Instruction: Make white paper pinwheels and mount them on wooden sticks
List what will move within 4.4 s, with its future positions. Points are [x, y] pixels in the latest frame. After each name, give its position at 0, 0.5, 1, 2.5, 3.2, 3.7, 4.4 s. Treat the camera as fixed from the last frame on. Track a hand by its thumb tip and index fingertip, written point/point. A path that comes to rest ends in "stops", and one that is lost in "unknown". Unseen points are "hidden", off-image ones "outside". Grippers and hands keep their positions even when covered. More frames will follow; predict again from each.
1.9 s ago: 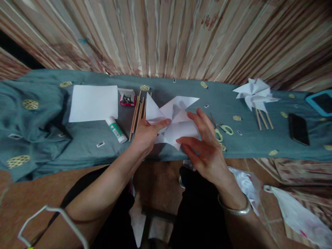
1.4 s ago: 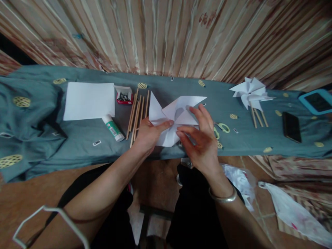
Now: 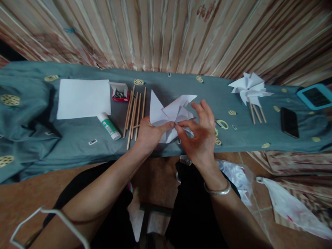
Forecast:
white paper pinwheel: [173, 120] [157, 108] [153, 108] [171, 119] [172, 120] stops
left hand: [177, 123]/[170, 118] [160, 111]/[150, 105] [158, 111]/[147, 111] [174, 125]/[172, 123] [172, 125]/[170, 128] stops
right hand: [179, 125]/[177, 127] [211, 118]/[208, 115] [185, 128]/[180, 125] [180, 127]/[175, 127] [178, 127]/[176, 127] [176, 126]/[195, 103] [173, 127]/[191, 102]

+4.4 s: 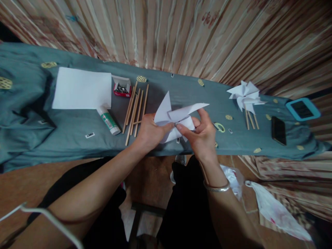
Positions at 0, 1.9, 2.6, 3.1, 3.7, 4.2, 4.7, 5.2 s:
right hand: [176, 125]/[193, 103] [178, 125]/[191, 105] [177, 124]/[188, 108] [176, 125]/[186, 111] stops

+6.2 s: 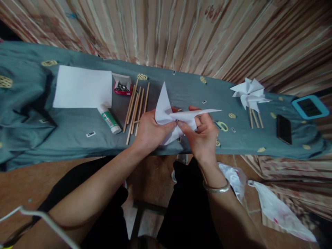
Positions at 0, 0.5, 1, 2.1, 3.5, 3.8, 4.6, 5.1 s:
white paper pinwheel: [175, 119] [175, 121] [177, 121] [176, 124] [217, 144] [228, 146] [243, 149] [240, 150]
wooden stick: [138, 122] [138, 121] [138, 122] [154, 117] [221, 120] [228, 127] [247, 131] [243, 133]
left hand: [177, 124]/[176, 113] [178, 124]/[176, 114] [179, 123]/[174, 116] [179, 129]/[174, 123] [225, 127]/[212, 123] [227, 133]/[223, 128] [249, 134]/[225, 140] [239, 137]/[218, 142]
right hand: [179, 122]/[188, 110] [179, 122]/[187, 111] [187, 121]/[191, 109] [179, 127]/[187, 114] [233, 142]/[268, 116] [246, 146]/[314, 115] [254, 155]/[330, 121] [250, 153]/[330, 119]

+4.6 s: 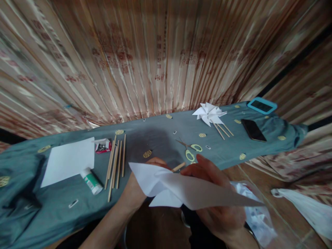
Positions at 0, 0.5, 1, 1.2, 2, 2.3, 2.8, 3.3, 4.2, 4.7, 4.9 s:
white paper pinwheel: [170, 187] [169, 188] [168, 188] [169, 185] [146, 186] [141, 188] stops
wooden stick: [176, 169] [176, 169] [175, 169] [176, 169] [143, 229] [134, 245] [143, 236] [142, 235] [139, 232] stops
left hand: [170, 174]/[168, 179] [166, 177]/[166, 181] [167, 175]/[166, 180] [170, 177]/[167, 175] [149, 207]/[145, 197] [145, 208]/[141, 201] [147, 203]/[146, 202] unknown
right hand: [186, 187]/[197, 156] [184, 185]/[195, 156] [182, 187]/[192, 156] [184, 179]/[190, 153] [144, 188]/[148, 177] [139, 190]/[142, 180] [144, 190]/[141, 183] [146, 189]/[143, 184] [144, 190]/[144, 183] [145, 188]/[147, 180] [145, 188]/[147, 180]

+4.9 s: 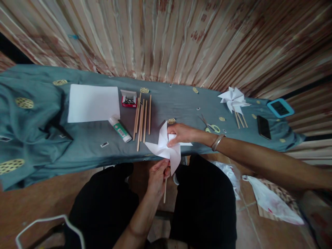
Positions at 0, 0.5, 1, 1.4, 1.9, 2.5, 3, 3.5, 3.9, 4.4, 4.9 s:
white paper pinwheel: [167, 147] [167, 146] [167, 146] [166, 147] [166, 145] [175, 135] [187, 100] [199, 84] [192, 80] [204, 97] [198, 90]
wooden stick: [166, 176] [165, 178] [165, 178] [167, 175] [167, 170] [172, 160] [183, 133] [186, 114] [184, 111] [189, 122] [182, 121]
metal thumbtack: hidden hidden hidden hidden hidden [175, 135] [187, 100] [199, 84] [194, 79] [204, 97] [198, 91]
left hand: [173, 160]/[171, 164] [172, 158]/[171, 165] [170, 158]/[170, 165] [172, 159]/[171, 164] [172, 170]/[169, 166] [178, 163]/[172, 158] [191, 136]/[180, 130] [196, 119]/[186, 114] [187, 122]/[183, 118] [188, 131]/[187, 128] [185, 126]/[181, 122]
right hand: [168, 147]/[169, 142] [168, 147]/[169, 142] [168, 147]/[167, 143] [168, 147]/[169, 142] [168, 146]/[170, 140] [181, 122]/[175, 123] [217, 110]/[204, 110] [176, 136]/[175, 141] [182, 131]/[179, 131] [228, 102]/[233, 92] [214, 108]/[216, 102]

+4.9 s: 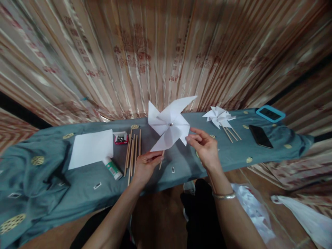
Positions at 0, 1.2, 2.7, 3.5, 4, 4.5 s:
wooden stick: [163, 152] [163, 152] [161, 150] [165, 151] [163, 161] [161, 154]
right hand: [187, 137]/[190, 130] [188, 139]/[191, 132] [192, 143]/[192, 140] [182, 143]/[184, 136] [173, 149]/[175, 141] [188, 146]/[191, 135]

